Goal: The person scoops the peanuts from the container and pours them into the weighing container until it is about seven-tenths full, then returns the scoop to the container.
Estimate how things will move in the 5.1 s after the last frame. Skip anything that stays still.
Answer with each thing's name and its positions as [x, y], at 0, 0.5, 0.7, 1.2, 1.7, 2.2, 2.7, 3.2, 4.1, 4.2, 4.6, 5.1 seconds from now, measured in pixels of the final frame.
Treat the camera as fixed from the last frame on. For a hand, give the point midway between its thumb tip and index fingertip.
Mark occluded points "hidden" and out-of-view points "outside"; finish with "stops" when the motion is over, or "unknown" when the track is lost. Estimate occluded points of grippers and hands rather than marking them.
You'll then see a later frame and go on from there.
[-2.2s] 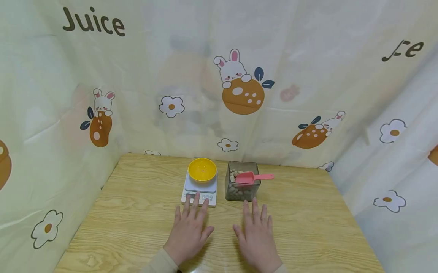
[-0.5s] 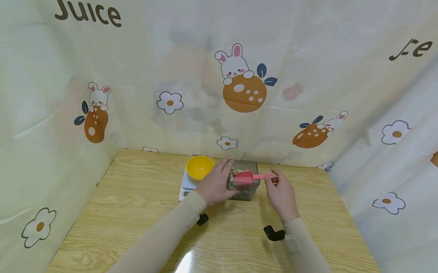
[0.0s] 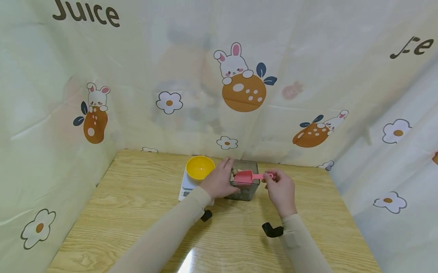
right hand: [270, 172] [270, 168] [268, 169] [266, 170] [267, 169] [262, 172] [267, 169] [258, 170] [264, 168] [262, 169] [260, 170] [264, 170]

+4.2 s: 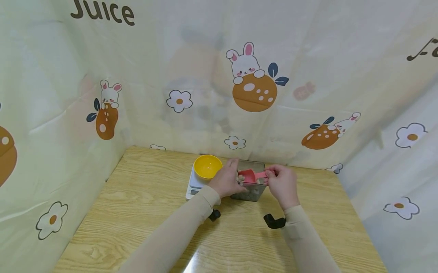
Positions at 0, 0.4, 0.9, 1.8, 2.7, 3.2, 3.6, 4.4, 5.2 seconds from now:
pink plastic scoop: [254, 176] [253, 176] [255, 178] [255, 177] [254, 177] [256, 177] [256, 177] [260, 173] [245, 162]
scoopful of peanuts: hidden hidden [242, 178] [243, 179] [244, 178] [245, 178] [245, 177] [249, 172] [235, 161]
left hand: [250, 172] [250, 172] [250, 172] [250, 172] [250, 172] [250, 173] [250, 173] [250, 173] [225, 161]
right hand: [270, 170] [269, 171] [272, 171] [272, 171] [272, 171] [275, 172] [275, 172] [280, 170] [266, 159]

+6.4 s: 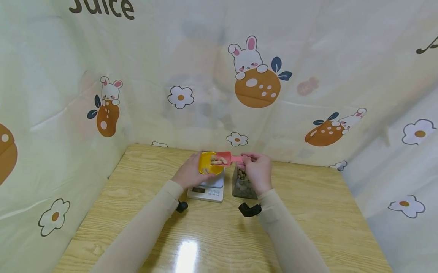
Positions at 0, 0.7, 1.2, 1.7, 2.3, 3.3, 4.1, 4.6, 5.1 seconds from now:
pink plastic scoop: [229, 159] [229, 157] [235, 158] [257, 161] [264, 169] [262, 172] [257, 172] stops
left hand: [217, 161] [218, 161] [225, 159] [242, 164] [255, 168] stops
right hand: [248, 154] [248, 153] [256, 156] [278, 160] [283, 166] [273, 165] [274, 165] [265, 168] [271, 166]

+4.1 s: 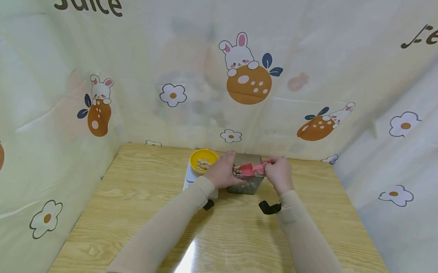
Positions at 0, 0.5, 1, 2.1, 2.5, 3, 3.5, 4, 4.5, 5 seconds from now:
right hand: [268, 161] [259, 163] [265, 161] [265, 162] [266, 161] [264, 163] [270, 161] [263, 162] [269, 162] [272, 162]

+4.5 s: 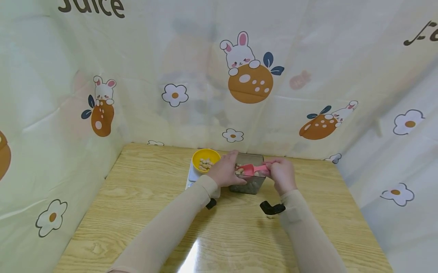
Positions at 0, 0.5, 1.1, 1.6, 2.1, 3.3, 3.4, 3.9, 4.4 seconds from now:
pink plastic scoop: [253, 169] [255, 167] [257, 166] [261, 164] [254, 158] [229, 155] stops
scoopful of peanuts: [240, 171] [241, 165] [243, 163] [247, 161] [240, 155] [219, 157] [218, 157] [205, 161] [205, 161]
left hand: [249, 165] [249, 165] [249, 165] [249, 164] [235, 159] [212, 158] stops
right hand: [271, 161] [274, 161] [276, 162] [280, 161] [273, 155] [248, 149] [246, 148] [240, 148] [246, 149]

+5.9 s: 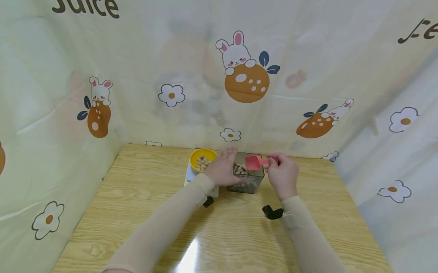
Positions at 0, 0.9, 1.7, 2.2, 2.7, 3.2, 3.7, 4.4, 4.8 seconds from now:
pink plastic scoop: [259, 162] [256, 163] [252, 165] [250, 164] [248, 166] stops
right hand: [274, 156] [268, 158] [267, 156] [262, 157] [264, 158] [262, 161] stops

